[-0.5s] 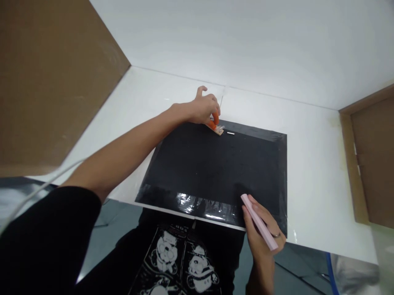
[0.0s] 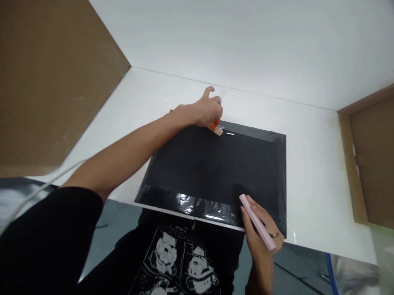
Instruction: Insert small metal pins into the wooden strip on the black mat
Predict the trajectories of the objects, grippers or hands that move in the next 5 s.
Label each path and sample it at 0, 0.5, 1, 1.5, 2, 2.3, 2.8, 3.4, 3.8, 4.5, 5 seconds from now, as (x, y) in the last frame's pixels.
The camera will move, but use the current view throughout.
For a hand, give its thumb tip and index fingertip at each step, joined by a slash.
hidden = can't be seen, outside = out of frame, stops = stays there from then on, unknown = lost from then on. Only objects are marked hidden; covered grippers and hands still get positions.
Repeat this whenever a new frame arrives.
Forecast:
pink pen-shaped tool: (257, 222) (257, 222) (256, 221) (255, 220) (254, 219) (253, 219) (252, 219) (251, 219) (247, 218) (247, 215) (247, 214)
left hand: (219, 130)/(214, 130) (215, 128)/(212, 130) (218, 131)/(214, 131) (218, 130)/(214, 130) (220, 131)/(219, 130) (221, 133)/(220, 133) (221, 133)/(219, 133) (221, 131)/(216, 132) (226, 121)/(221, 121) (219, 131)/(221, 131) (219, 133)/(219, 140)
right hand: (242, 211)/(250, 207) (241, 210)/(249, 206) (240, 209)/(247, 206) (240, 209)/(247, 206) (239, 210)/(246, 205) (238, 209)/(244, 205) (237, 209)/(244, 205) (238, 209)/(244, 204) (234, 209)/(239, 203) stops

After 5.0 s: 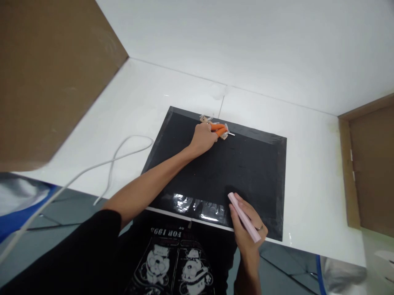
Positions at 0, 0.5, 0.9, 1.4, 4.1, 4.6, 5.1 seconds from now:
left hand: (219, 133)/(219, 140) (221, 133)/(220, 138) (221, 132)/(220, 136) (219, 133)/(218, 133) (190, 115)/(179, 97) (188, 116)/(175, 92) (192, 117)/(180, 95)

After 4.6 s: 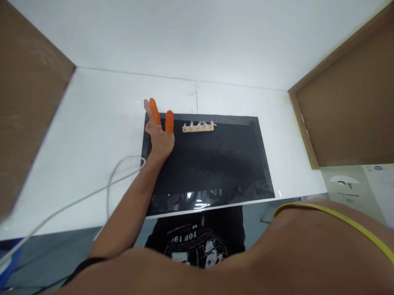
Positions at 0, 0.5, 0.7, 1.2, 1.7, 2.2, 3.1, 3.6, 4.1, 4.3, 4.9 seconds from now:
pink pen-shaped tool: hidden hidden (214, 165) (212, 144) (215, 138) (204, 141) (217, 138) (207, 141) (211, 140) (212, 139) (229, 133)
left hand: (172, 118)/(151, 98) (175, 119)/(156, 100) (176, 119)/(160, 100) (176, 117)/(165, 97) (190, 144)/(199, 110) (206, 154)/(201, 115) (209, 152)/(192, 108) (207, 154)/(204, 118) (207, 154)/(202, 117) (211, 158)/(207, 122) (226, 169)/(223, 157)

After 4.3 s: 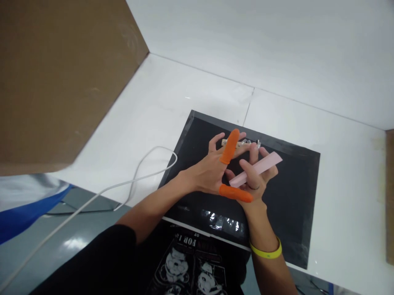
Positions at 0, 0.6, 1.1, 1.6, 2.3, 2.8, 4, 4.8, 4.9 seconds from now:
pink pen-shaped tool: (255, 170) (283, 172) (286, 170) (283, 166) (285, 160) (284, 160) stops
small silvery pin: hidden hidden hidden hidden hidden hidden (245, 140) (231, 175) (231, 176)
left hand: (243, 188)/(256, 146) (256, 207)/(255, 189) (261, 209)/(260, 181) (256, 205)/(257, 177) (250, 192)/(248, 163) (244, 166)/(249, 155) (243, 144)/(237, 141) (234, 175)/(230, 175) (233, 175)/(230, 175)
right hand: (229, 169)/(239, 164) (256, 169)/(274, 161) (258, 166)/(272, 161) (259, 161)/(271, 156) (268, 158)/(275, 152) (266, 157)/(278, 150) (264, 156)/(276, 147) stops

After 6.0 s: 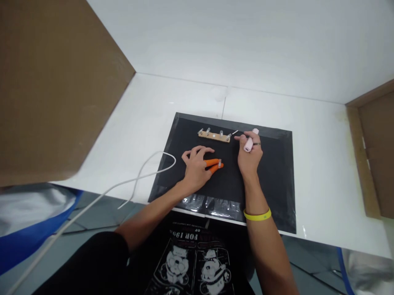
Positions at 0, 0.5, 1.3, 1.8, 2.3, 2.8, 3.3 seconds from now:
pink pen-shaped tool: (251, 140) (272, 139) (276, 128) (279, 128) (285, 130) (280, 136) (291, 152)
small silvery pin: (220, 163) (257, 144) (260, 140) (258, 137) (256, 137) (251, 141) (254, 145)
left hand: (219, 164)/(218, 161) (252, 146)/(252, 143) (259, 142)/(250, 151) (259, 139)/(256, 147) (258, 137)/(252, 149) (255, 143)/(243, 154) (259, 147)/(247, 158)
right hand: (243, 136)/(243, 134) (272, 133)/(270, 127) (262, 127)/(267, 124) (265, 130)/(270, 126) (272, 131)/(276, 129) (272, 140)/(276, 137) (282, 156)/(286, 150)

